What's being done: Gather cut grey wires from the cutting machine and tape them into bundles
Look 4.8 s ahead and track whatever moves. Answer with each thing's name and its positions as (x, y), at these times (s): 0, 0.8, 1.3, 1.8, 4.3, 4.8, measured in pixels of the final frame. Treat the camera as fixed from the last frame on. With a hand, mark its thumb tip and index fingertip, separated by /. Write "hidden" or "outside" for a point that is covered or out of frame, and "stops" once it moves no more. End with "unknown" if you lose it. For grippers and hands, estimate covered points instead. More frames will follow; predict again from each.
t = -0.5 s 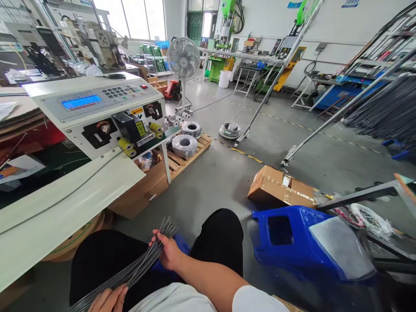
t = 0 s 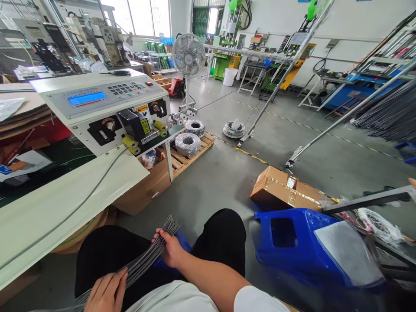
bundle of cut grey wires: (135, 270) (123, 276) (133, 263) (122, 275) (187, 119) hidden
single cut grey wire: (68, 214) (68, 214) (68, 214) (75, 223) hidden hidden
right hand: (162, 230)/(158, 231) (157, 233)/(155, 233) (163, 222)/(159, 223) (158, 229)/(155, 230) (235, 170)/(230, 174) unknown

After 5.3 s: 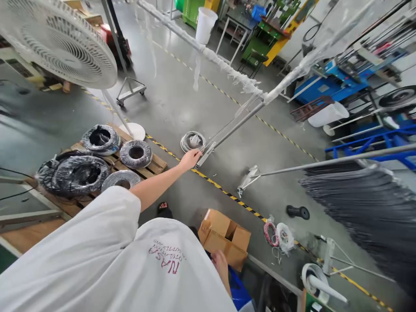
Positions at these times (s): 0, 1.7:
long grey supply cable: (203, 148) (208, 166)
left hand: (202, 152)/(202, 156) (204, 140)/(204, 145)
right hand: (214, 249)/(213, 250) (209, 135)/(208, 137)

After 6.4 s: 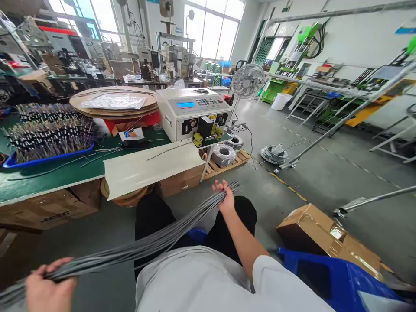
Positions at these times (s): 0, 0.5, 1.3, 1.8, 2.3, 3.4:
bundle of cut grey wires: (136, 250) (169, 239) (180, 231) (172, 235) (178, 227) (188, 224)
single cut grey wire: (169, 150) (169, 150) (192, 157) (181, 163) (183, 193) (174, 215)
right hand: (225, 184)/(225, 182) (211, 199)/(211, 198) (210, 197)/(208, 194) (208, 195)/(207, 193) (207, 192)/(205, 189) (208, 195)/(206, 193)

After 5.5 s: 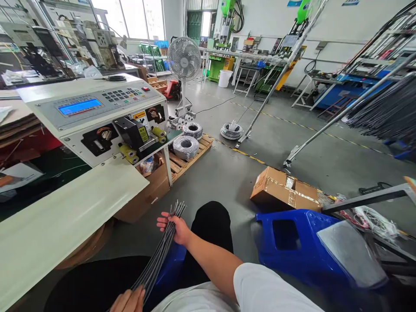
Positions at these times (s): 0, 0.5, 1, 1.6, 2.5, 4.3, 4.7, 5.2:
bundle of cut grey wires: (153, 267) (152, 272) (152, 275) outside outside (133, 301) outside (127, 309)
single cut grey wire: hidden (85, 183) (85, 183) (53, 237) (72, 243) hidden hidden hidden
single cut grey wire: hidden hidden hidden hidden hidden (46, 237) (44, 245) (57, 239)

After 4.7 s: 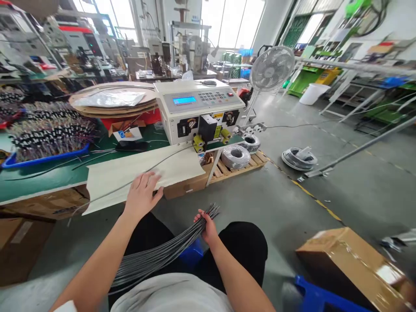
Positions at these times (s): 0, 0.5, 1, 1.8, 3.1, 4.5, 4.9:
bundle of cut grey wires: (155, 257) (158, 256) (158, 256) (172, 247) (161, 256) (178, 245) (178, 245)
single cut grey wire: (135, 180) (140, 181) (146, 186) (126, 233) hidden hidden hidden
single cut grey wire: hidden hidden hidden (171, 153) (142, 177) (154, 236) (151, 237)
left hand: (161, 189)/(161, 177) (165, 180)/(160, 163) (158, 189)/(157, 176) (179, 236)/(179, 236) (166, 186)/(161, 167) unknown

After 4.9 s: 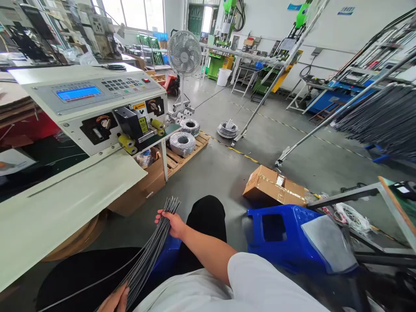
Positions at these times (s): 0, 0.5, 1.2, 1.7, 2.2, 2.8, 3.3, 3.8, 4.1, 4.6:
bundle of cut grey wires: (144, 263) (145, 261) (122, 299) (121, 297) (116, 299) (132, 273) (122, 292) stops
single cut grey wire: (110, 276) (106, 279) (102, 281) (103, 276) (101, 277) hidden hidden hidden hidden hidden
single cut grey wire: (75, 173) (75, 173) (46, 227) (62, 229) (58, 242) (77, 305) (64, 306) hidden hidden hidden
single cut grey wire: hidden hidden hidden hidden hidden (52, 220) (52, 220) (52, 220) (52, 220) (35, 235)

